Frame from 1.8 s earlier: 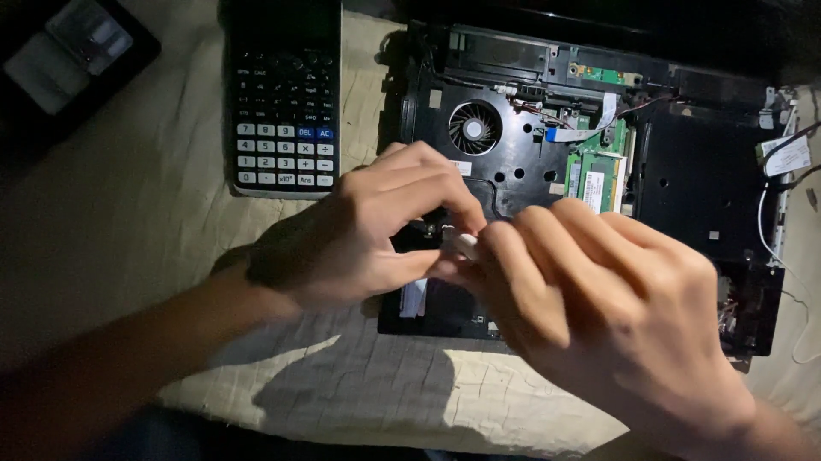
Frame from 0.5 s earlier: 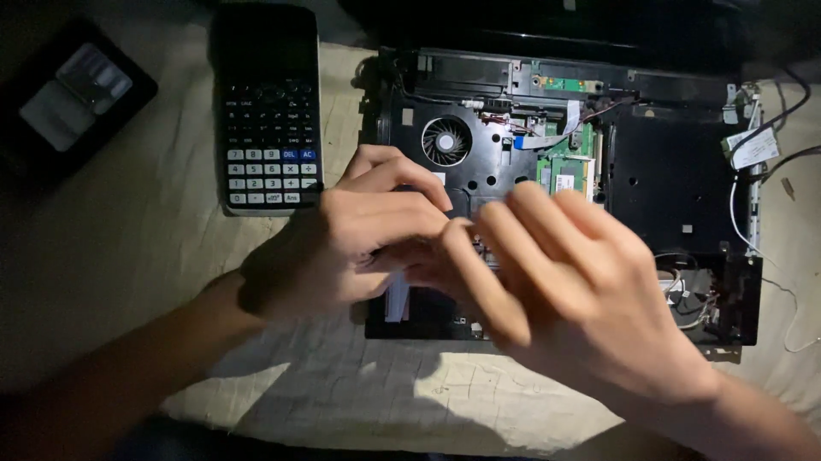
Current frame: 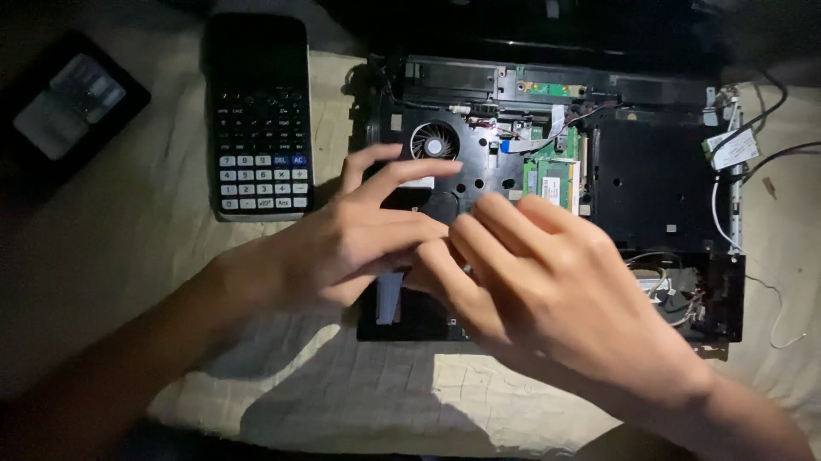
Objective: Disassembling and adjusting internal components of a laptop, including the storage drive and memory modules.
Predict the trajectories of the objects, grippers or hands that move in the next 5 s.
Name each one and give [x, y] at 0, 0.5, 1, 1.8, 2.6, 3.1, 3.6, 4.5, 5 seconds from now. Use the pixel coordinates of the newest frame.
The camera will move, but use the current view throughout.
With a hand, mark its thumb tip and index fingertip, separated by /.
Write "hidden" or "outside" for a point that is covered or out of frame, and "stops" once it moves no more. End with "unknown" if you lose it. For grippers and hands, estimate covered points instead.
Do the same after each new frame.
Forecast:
white rolled tissue stick: hidden hidden [415, 233] hidden [434, 261] hidden hidden hidden hidden
left hand: [415, 261]/[441, 252] [414, 260]/[434, 252] [421, 267]/[438, 246] [425, 262]/[444, 252] [420, 262]/[440, 248] [444, 277]/[438, 238] [433, 261]/[443, 242] unknown
right hand: [425, 264]/[434, 227] [423, 250]/[428, 220] [444, 263]/[430, 232] [449, 266]/[437, 237] [466, 293]/[444, 271] [452, 266]/[445, 244] [457, 264]/[457, 255] [436, 246]/[422, 222] [462, 248]/[458, 263]

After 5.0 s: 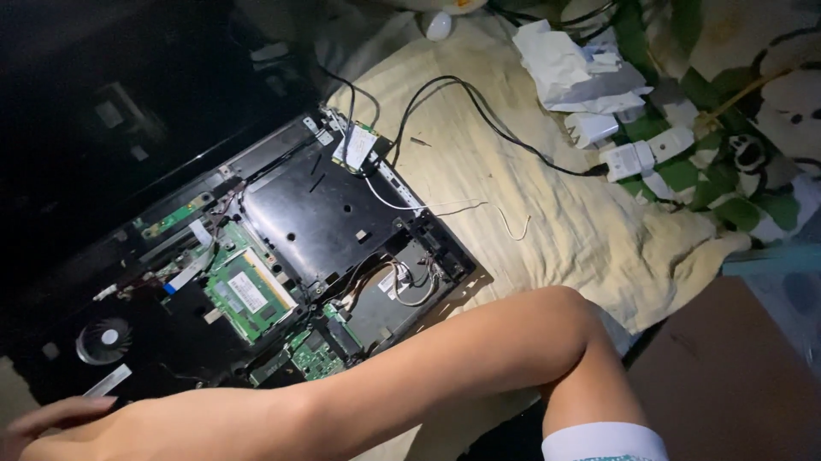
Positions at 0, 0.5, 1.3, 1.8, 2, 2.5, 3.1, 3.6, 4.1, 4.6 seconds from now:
right hand: [112, 442]/[139, 446] outside outside outside outside outside [18, 458]/outside outside outside outside

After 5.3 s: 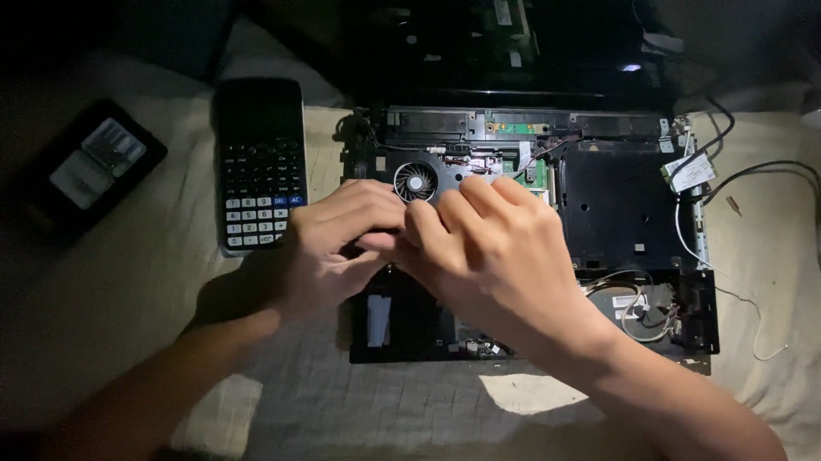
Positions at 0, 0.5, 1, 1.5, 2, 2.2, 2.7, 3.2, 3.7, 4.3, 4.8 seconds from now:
white rolled tissue stick: hidden hidden hidden hidden hidden hidden [403, 232] [393, 235] [399, 239] [550, 126] [576, 159]
left hand: [407, 251]/[409, 228] [410, 254]/[422, 216] [400, 243]/[408, 237] [416, 260]/[409, 222] [397, 244]/[395, 239] [393, 240]/[399, 236] [400, 247]/[394, 238] [397, 250]/[401, 227] [396, 238]/[398, 233] [396, 242]/[420, 208] [398, 247]/[421, 214]
right hand: [381, 230]/[425, 220] [420, 240]/[395, 205] [415, 248]/[401, 229] [398, 230]/[413, 216] [408, 238]/[408, 218] [408, 242]/[409, 234] [410, 248]/[400, 237] [395, 247]/[408, 246] [390, 243]/[406, 257] [584, 158]/[588, 134] [615, 176]/[621, 162]

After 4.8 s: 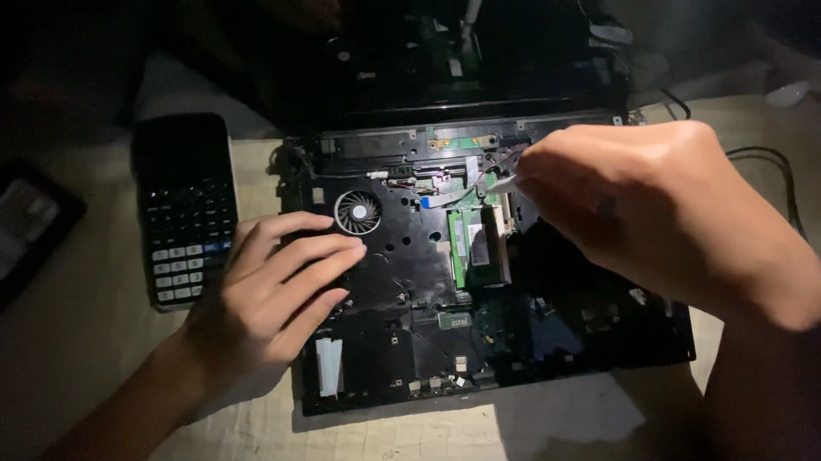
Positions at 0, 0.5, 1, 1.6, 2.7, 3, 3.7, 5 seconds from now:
white rolled tissue stick: [505, 184] [503, 187] [507, 183] [510, 185] [511, 184] [498, 189] [494, 186] [488, 194]
left hand: [341, 291]/[359, 255] [333, 288]/[361, 261] [334, 288]/[360, 262] [351, 274]/[377, 250] [418, 229]/[431, 198] [421, 237]/[441, 196] [430, 246]/[448, 200] [429, 248]/[446, 200]
right hand: [547, 198]/[548, 185] [540, 196]/[551, 190] [516, 163]/[574, 184] [540, 177]/[552, 171] [527, 168]/[548, 163] [514, 180]/[562, 176] [515, 180]/[541, 180] [503, 196]/[542, 197]

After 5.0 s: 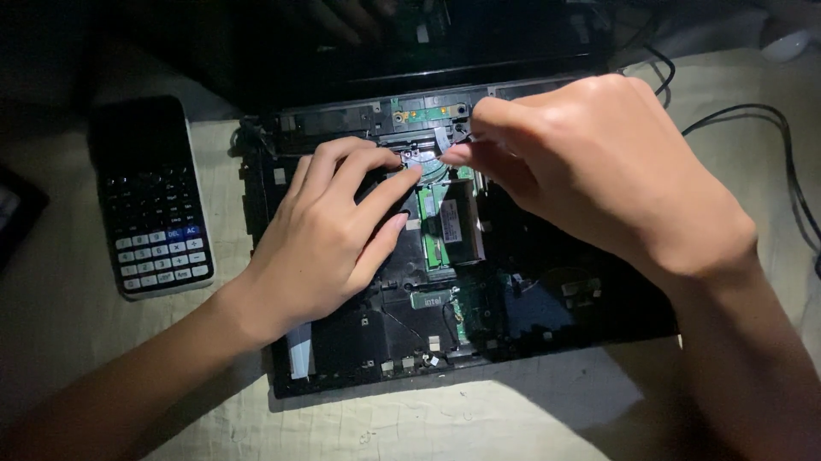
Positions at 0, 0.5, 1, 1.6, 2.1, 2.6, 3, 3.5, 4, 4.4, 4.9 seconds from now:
white rolled tissue stick: [457, 156] [474, 135] [451, 162] [452, 170] [465, 153] [469, 145] [513, 120] [514, 115] [487, 95] [488, 89] [478, 93]
right hand: [473, 158]/[513, 157] [514, 125]/[513, 116] [484, 167]/[465, 148] [472, 158]/[494, 153] [460, 163]/[486, 145] [464, 164]/[473, 145] [526, 111]/[538, 87] [534, 108]/[533, 96] [492, 69]/[508, 70] [525, 77]/[513, 57] [488, 79]/[471, 38]

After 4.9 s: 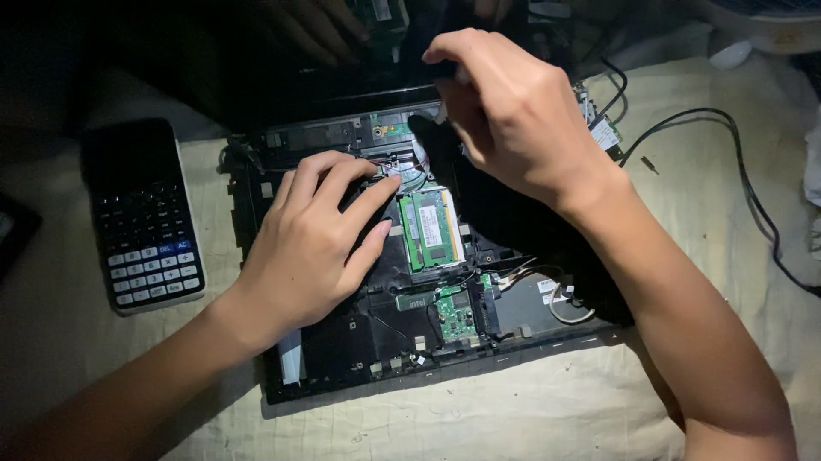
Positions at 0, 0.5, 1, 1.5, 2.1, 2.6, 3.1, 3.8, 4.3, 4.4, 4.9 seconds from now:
white rolled tissue stick: [445, 105] [453, 106] [461, 107] [469, 108] [466, 100] [464, 111] [468, 102] [393, 191] [370, 197] stops
left hand: [384, 224]/[393, 174] [385, 223]/[393, 173] [383, 225]/[394, 177] [380, 228]/[389, 178] [378, 224]/[382, 171] [384, 220]/[390, 176] [383, 215]/[389, 173] [365, 202]/[369, 151] [362, 208]/[360, 211] [361, 209]/[360, 210] [361, 215]/[358, 215]
right hand: [454, 93]/[436, 57] [442, 96]/[425, 59] [437, 79]/[439, 64] [454, 98]/[447, 75] [465, 89]/[452, 66] [463, 98]/[454, 72] [465, 92]/[458, 61] [429, 190]/[409, 172] [387, 209]/[407, 189] [386, 204]/[405, 196] outside

